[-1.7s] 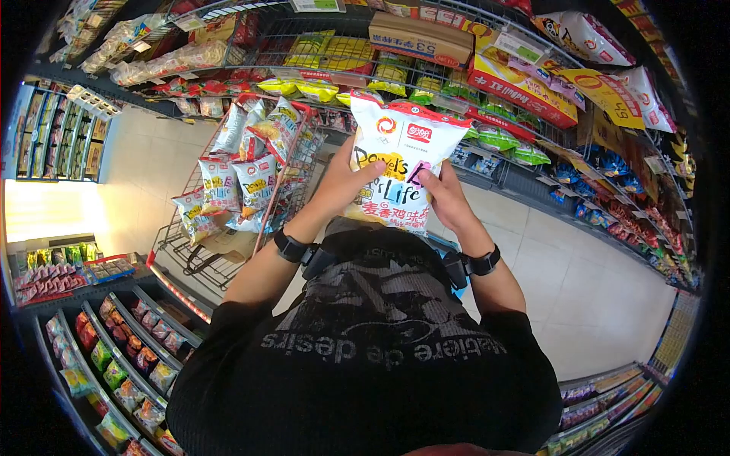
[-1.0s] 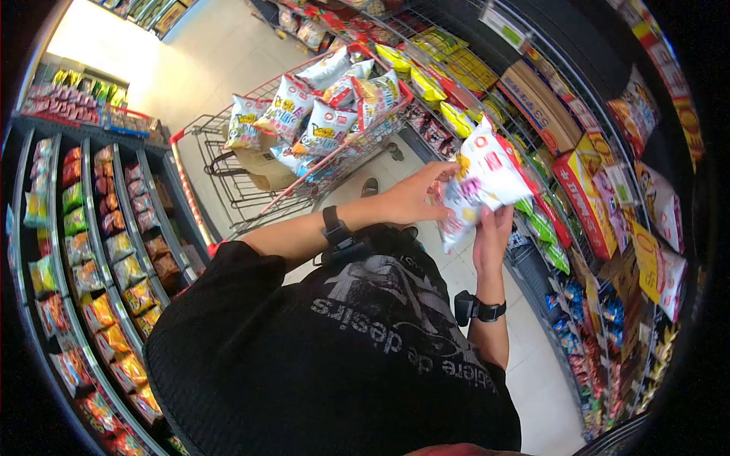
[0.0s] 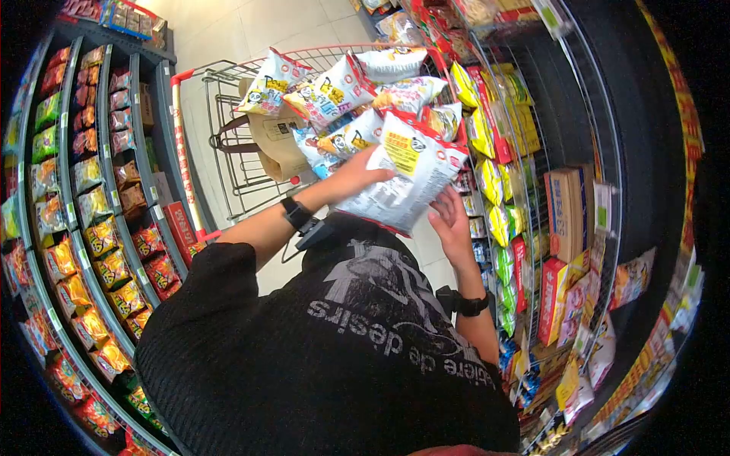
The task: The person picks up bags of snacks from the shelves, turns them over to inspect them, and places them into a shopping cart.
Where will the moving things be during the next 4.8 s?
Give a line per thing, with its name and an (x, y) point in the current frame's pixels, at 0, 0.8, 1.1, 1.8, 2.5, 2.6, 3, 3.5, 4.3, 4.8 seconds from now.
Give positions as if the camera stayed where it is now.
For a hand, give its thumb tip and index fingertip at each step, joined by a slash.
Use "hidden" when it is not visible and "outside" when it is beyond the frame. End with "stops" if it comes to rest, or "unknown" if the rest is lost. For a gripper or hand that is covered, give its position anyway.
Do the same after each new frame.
white snack bag with red trim: (405, 173) (259, 132) (279, 129) (282, 135) stops
white tomato-flavor snack bag: (578, 396) (578, 396) (578, 396) (578, 396) (578, 396) (578, 396) (580, 386) (577, 414) (441, 263) (418, 251)
left hand: (393, 174)/(393, 152) (254, 134)/(238, 128) (267, 128)/(259, 123) (435, 183)/(448, 177) (509, 316)/(514, 317) (507, 312)/(512, 312) (485, 295)/(493, 294) (451, 270)/(460, 269) (436, 225)/(453, 222) (404, 262)/(451, 225)
right hand: (431, 214)/(443, 187) (404, 155)/(403, 145) (414, 164)/(413, 154) (492, 276)/(495, 266) (561, 428)/(567, 431) (572, 423)/(578, 427) (570, 404)/(588, 404) (566, 435)/(583, 434) (447, 299)/(482, 278) (442, 281)/(463, 249)

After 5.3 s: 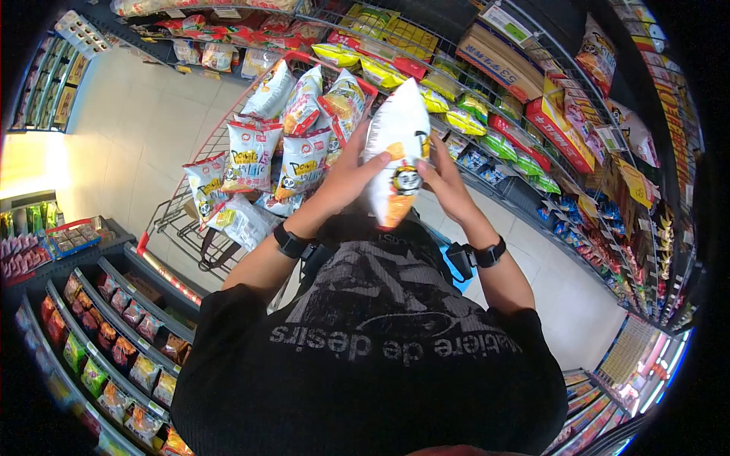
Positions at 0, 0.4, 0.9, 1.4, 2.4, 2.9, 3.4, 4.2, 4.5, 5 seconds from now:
white tomato-flavor snack bag: (397, 152) (387, 161) (363, 158) (302, 166) (255, 230) (278, 208) stops
left hand: (389, 156)/(372, 124) (380, 172)/(387, 130) (368, 168)/(364, 116) (296, 152)/(320, 143) (275, 247)/(257, 220) (290, 206)/(289, 195) (646, 321)/(679, 243) unknown
right hand: (417, 163)/(427, 134) (410, 166)/(412, 131) (390, 162)/(403, 121) (363, 153)/(360, 130) (366, 183)/(359, 177) (416, 185)/(411, 178) (613, 165)/(620, 151) (643, 154)/(656, 125) (636, 151)/(644, 121) (652, 150)/(657, 128)

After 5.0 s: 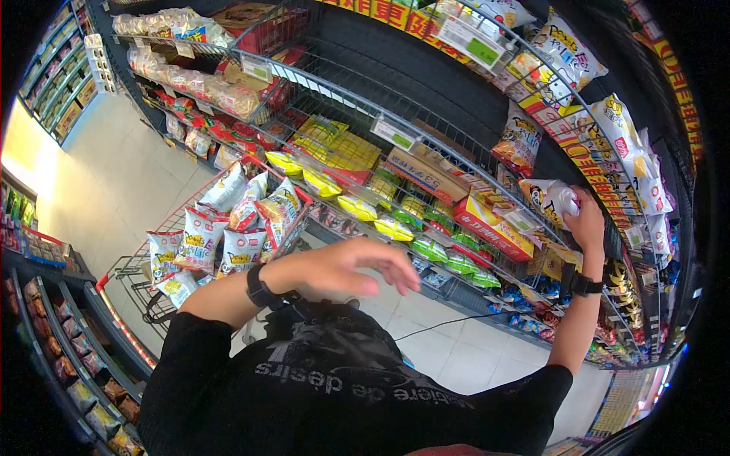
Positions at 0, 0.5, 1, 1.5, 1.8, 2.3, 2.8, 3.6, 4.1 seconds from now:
white tomato-flavor snack bag: (551, 201) (457, 213) (318, 250) (309, 244) (294, 207) (251, 215) (210, 218) (222, 205) (222, 205)
left hand: (377, 289)/(415, 283) (270, 221)/(303, 200) (259, 253)/(262, 207) (251, 244)/(252, 209) (227, 202)/(252, 199) (209, 209)/(229, 208) (178, 224)/(192, 221) (245, 226)/(251, 226) (511, 164)/(507, 158)
right hand: (570, 214)/(575, 189) (485, 258)/(508, 203) (346, 277)/(333, 219) (325, 262)/(317, 201) (311, 229)/(332, 187) (294, 215)/(296, 203) (293, 231)/(289, 225) (460, 211)/(466, 194) (549, 156)/(543, 162)

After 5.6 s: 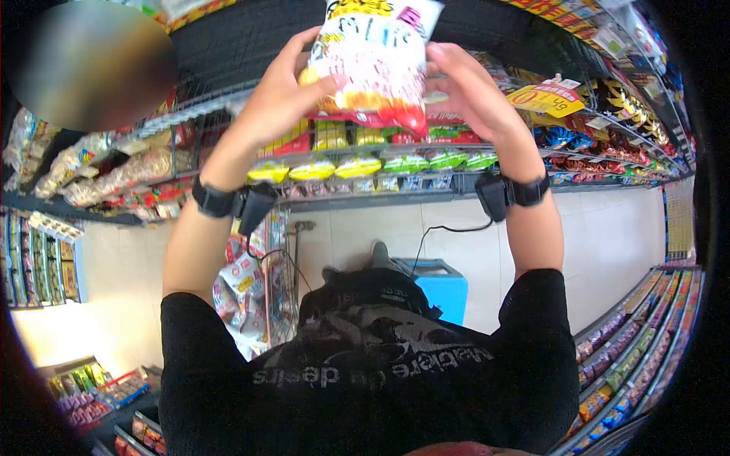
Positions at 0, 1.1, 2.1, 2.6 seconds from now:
white snack bag with red and orange bottom: (371, 63) (201, 281) (198, 315) (223, 306)
left hand: (347, 82)/(328, 36) (213, 299)/(193, 282) (210, 326)/(189, 316) (302, 285)/(294, 260)
right hand: (431, 55)/(418, 58) (229, 286)/(225, 255) (278, 276)/(275, 271) (333, 200)/(329, 198)

